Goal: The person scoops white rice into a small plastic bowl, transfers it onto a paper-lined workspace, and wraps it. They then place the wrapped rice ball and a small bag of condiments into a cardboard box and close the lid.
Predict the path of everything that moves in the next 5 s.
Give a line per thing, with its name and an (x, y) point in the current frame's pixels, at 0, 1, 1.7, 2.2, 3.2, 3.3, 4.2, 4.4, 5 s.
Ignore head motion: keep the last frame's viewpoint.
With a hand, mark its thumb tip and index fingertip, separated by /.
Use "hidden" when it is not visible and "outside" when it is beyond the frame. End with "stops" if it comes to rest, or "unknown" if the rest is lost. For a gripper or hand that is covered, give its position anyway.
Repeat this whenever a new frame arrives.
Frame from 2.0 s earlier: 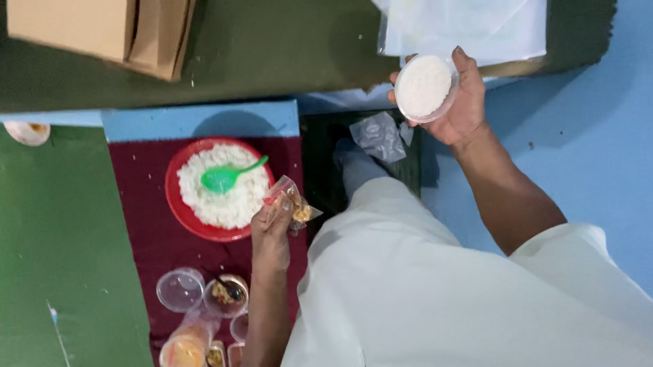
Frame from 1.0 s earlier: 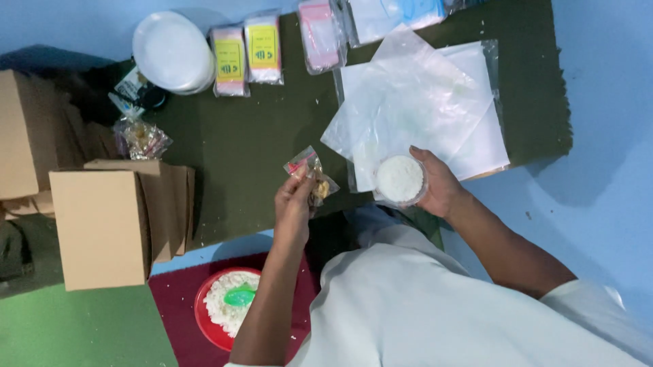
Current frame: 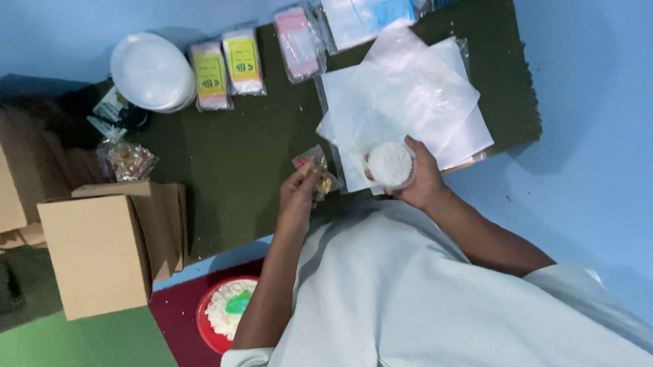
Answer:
small clear plastic bowl: (391, 166) (409, 142) (407, 156) (413, 160) (408, 171) (408, 171) (420, 158) stops
round portion of white rice: (390, 164) (408, 140) (407, 153) (412, 158) (406, 169) (407, 169) (419, 157) stops
small zip bag of condiments: (316, 172) (316, 193) (316, 182) (326, 175) (321, 179) (322, 180) (334, 176) (337, 180) (328, 175)
left hand: (317, 170)/(313, 161) (314, 185)/(311, 177) (313, 176)/(310, 170) (324, 169)/(323, 169) (323, 167)/(322, 167) (322, 169)/(321, 170) (329, 169)/(328, 170) (331, 175)/(332, 172) (325, 172)/(325, 175)
right hand: (402, 132)/(375, 148) (433, 115)/(401, 121) (438, 132)/(405, 133) (438, 133)/(403, 141) (434, 145)/(398, 150) (434, 146)/(398, 149) (443, 129)/(409, 139) (441, 127)/(407, 140) (439, 124)/(407, 136)

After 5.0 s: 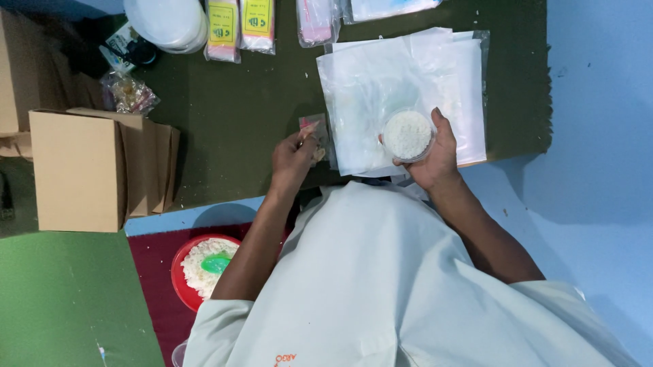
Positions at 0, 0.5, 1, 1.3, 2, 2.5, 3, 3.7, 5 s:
small clear plastic bowl: (409, 137) (415, 133) (431, 122) (442, 123) (443, 125) (434, 90) (396, 103) stops
round portion of white rice: (408, 135) (413, 131) (429, 121) (440, 122) (441, 124) (430, 90) hidden hidden hidden
small zip bag of condiments: (313, 139) (304, 129) stops
left hand: (315, 140)/(316, 145) (294, 136)/(270, 124) (284, 139)/(249, 124) (346, 140)/(323, 106) (358, 136)/(349, 103) (363, 140)/(347, 111) (361, 134)/(347, 109) (376, 131)/(366, 94) (391, 130)/(381, 84)
right hand: (435, 107)/(402, 116) (443, 105)/(407, 113) (462, 94)/(422, 98) (478, 98)/(437, 99) (477, 104)/(440, 104) (451, 84)/(444, 62) (374, 112)/(376, 86) (390, 111)/(394, 82) (388, 108)/(391, 84)

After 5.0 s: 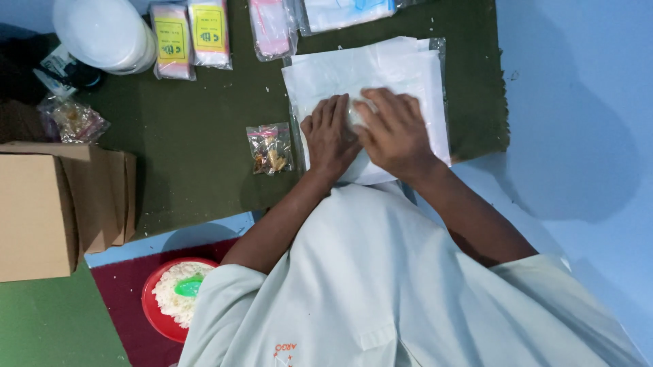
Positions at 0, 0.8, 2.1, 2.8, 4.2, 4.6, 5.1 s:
left hand: (359, 140)/(345, 97) (371, 134)/(345, 97) (363, 139)/(347, 95) (369, 133)/(345, 97) (368, 137)/(345, 98) (370, 136)/(344, 97) (364, 132)/(346, 98)
right hand: (352, 126)/(353, 101) (383, 96)/(387, 72) (367, 130)/(366, 120) (368, 117)/(372, 91) (373, 120)/(384, 95) (386, 104)/(398, 78) (355, 116)/(363, 92)

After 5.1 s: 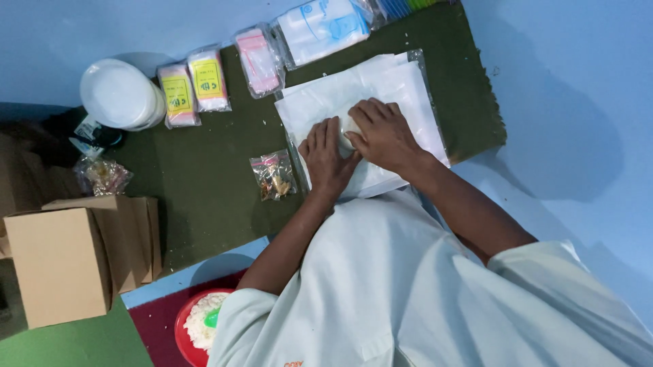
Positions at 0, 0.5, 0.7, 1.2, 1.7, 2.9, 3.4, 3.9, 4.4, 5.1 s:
small clear plastic bowl: (354, 129) (352, 130) (354, 130) (354, 129) (354, 130) (351, 129) (350, 129) (350, 128) (389, 107) (438, 105)
left hand: (359, 147)/(336, 118) (356, 150)/(335, 118) (358, 147)/(334, 118) (362, 151)/(334, 118) (352, 148)/(335, 119) (346, 153)/(331, 120) (346, 157)/(317, 123) (351, 159)/(317, 124) (352, 162)/(318, 123) (349, 165)/(319, 126)
right hand: (346, 133)/(349, 110) (340, 130)/(340, 104) (350, 136)/(352, 118) (366, 121)/(374, 97) (344, 146)/(346, 109) (346, 147)/(346, 108) (343, 147)/(346, 108) (341, 148)/(349, 107) (420, 89)/(377, 92) (466, 95)/(432, 89)

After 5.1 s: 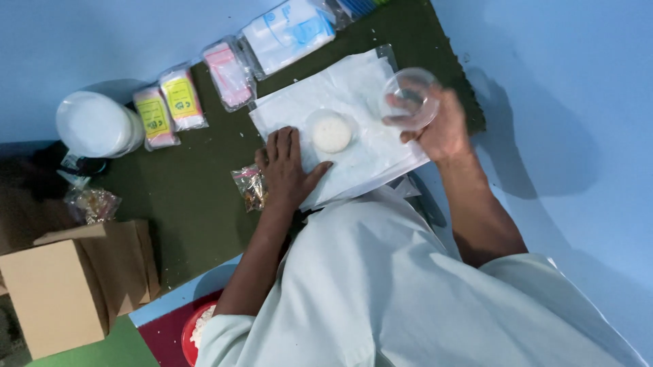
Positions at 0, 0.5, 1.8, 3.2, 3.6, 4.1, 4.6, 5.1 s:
small clear plastic bowl: (410, 99) (440, 91) (440, 85) stops
left hand: (330, 167)/(295, 132) (317, 161)/(292, 141) (281, 186)/(275, 177) (315, 189)/(298, 176) (292, 190)/(293, 181) (290, 182)/(288, 176) (297, 198)/(297, 194) (287, 190)/(287, 185)
right hand: (435, 86)/(403, 82) (463, 75)/(449, 83) (449, 125)/(451, 127) (401, 139)/(398, 140) (381, 167)/(381, 133) (382, 163)/(376, 150) (400, 155)/(390, 151) (398, 149)/(393, 144)

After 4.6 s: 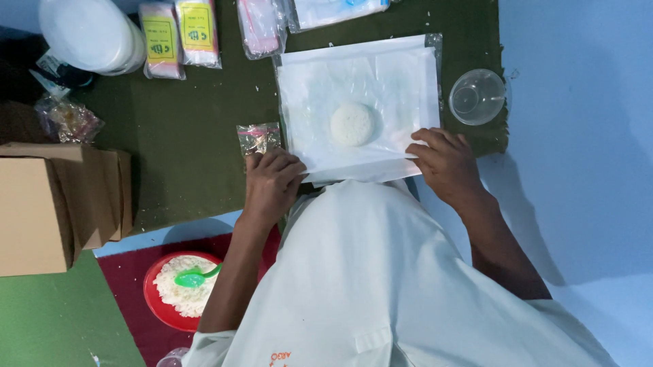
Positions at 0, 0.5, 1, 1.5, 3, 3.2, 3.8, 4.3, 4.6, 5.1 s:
white wrapping paper sheet: (356, 112) (357, 107) (359, 101) stops
left hand: (302, 174)/(304, 171) (293, 163)/(296, 158) (291, 140)/(291, 138) (292, 137)/(291, 133) (317, 110)/(312, 111) (318, 112)/(311, 113) (319, 118)/(317, 98) (370, 155)/(368, 133) (369, 159)/(368, 133) (368, 161)/(362, 131)
right hand: (416, 157)/(408, 150) (418, 151)/(414, 145) (408, 139)/(411, 125) (376, 143)/(377, 135) (381, 119)/(378, 119) (380, 118)/(380, 115) (380, 120)/(379, 121) (383, 116)/(383, 120) (382, 117)/(383, 120) (407, 82)/(408, 84)

